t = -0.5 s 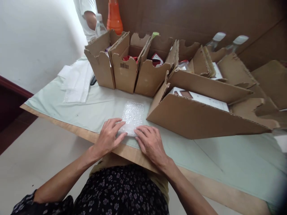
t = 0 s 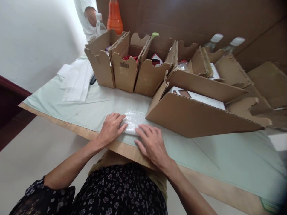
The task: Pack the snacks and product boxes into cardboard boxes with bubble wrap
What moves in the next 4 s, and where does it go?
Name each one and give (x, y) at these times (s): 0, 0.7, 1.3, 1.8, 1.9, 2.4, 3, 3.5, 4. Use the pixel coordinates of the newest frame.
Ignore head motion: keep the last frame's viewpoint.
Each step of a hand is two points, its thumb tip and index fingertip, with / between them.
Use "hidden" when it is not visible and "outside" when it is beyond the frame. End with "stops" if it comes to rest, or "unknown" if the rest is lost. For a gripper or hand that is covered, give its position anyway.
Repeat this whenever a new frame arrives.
bubble wrap bundle: (133, 122) (136, 142) (197, 85) (169, 93) (169, 92) (170, 91) (171, 97) (157, 92) (139, 111)
open cardboard box holding a white product box: (200, 109) (200, 109) (200, 109) (200, 109) (200, 109) (200, 109) (208, 118) (209, 112) (180, 123)
left hand: (125, 123)/(126, 118) (136, 139)/(134, 133) unknown
right hand: (138, 137)/(135, 130) (150, 150)/(151, 133) (215, 79)/(206, 82) (163, 84)/(168, 87) (164, 85)/(168, 90) (180, 83)/(175, 87) (220, 137)/(226, 128) (223, 148)/(238, 131) (193, 152)/(211, 136)

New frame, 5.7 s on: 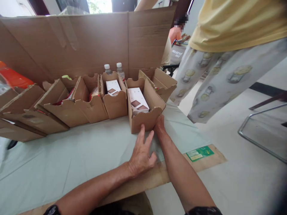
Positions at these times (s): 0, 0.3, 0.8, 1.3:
open cardboard box holding a white product box: (143, 106) (139, 95) (136, 91) (136, 91)
open cardboard box holding a white product box: (114, 96) (114, 96) (114, 96) (114, 108)
left hand: (151, 154)/(153, 131) (149, 133)/(150, 116) (119, 183)/(126, 165) (105, 184)/(110, 170)
right hand: (148, 109)/(150, 107) (157, 106)/(149, 111) (140, 109)/(137, 109) (124, 116)/(121, 116)

